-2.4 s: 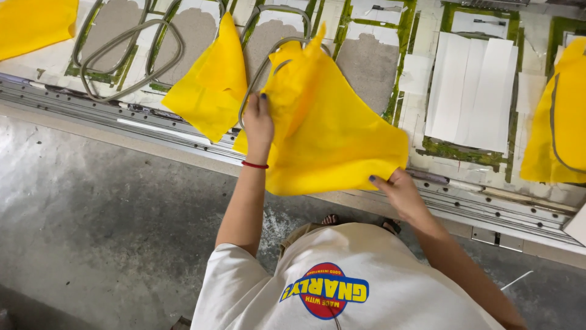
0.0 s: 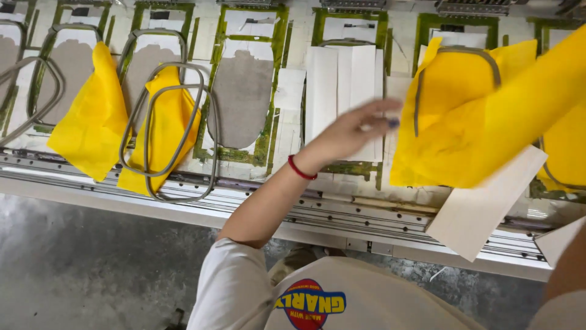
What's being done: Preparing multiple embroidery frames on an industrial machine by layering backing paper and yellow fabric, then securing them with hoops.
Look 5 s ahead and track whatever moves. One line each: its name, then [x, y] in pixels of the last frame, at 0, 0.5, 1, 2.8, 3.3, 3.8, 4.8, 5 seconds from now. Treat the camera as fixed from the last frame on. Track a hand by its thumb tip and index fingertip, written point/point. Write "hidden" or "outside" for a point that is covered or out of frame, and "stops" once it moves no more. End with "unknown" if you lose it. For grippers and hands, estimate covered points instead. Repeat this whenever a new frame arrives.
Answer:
large yellow fabric sheet: hidden [422, 87] [403, 99] [409, 119] [405, 114] [414, 115] stops
gray embroidery hoop: [162, 119] [162, 119] [162, 119] [162, 119] [162, 118] [159, 90] [348, 120] [346, 111]
left hand: [393, 124]/[404, 104] [324, 98]/[311, 96] [307, 134]/[307, 109] [294, 150]/[287, 131] [196, 151]/[170, 142] [216, 134]/[215, 137] [307, 131]/[304, 109] [305, 122]/[302, 101]

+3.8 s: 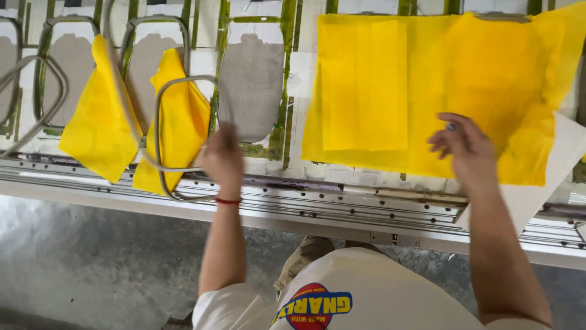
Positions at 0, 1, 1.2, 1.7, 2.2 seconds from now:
gray embroidery hoop: [168, 84] [375, 101] [371, 89] [368, 76] [367, 75]
left hand: [232, 129]/[231, 132] [328, 120]/[325, 95] [325, 109]/[322, 86] [327, 82]/[328, 60] [332, 48]/[332, 31]
right hand: [451, 127]/[443, 115] [419, 110]/[425, 89] [413, 98]/[421, 78] [414, 72]/[418, 51] [403, 41]/[409, 20]

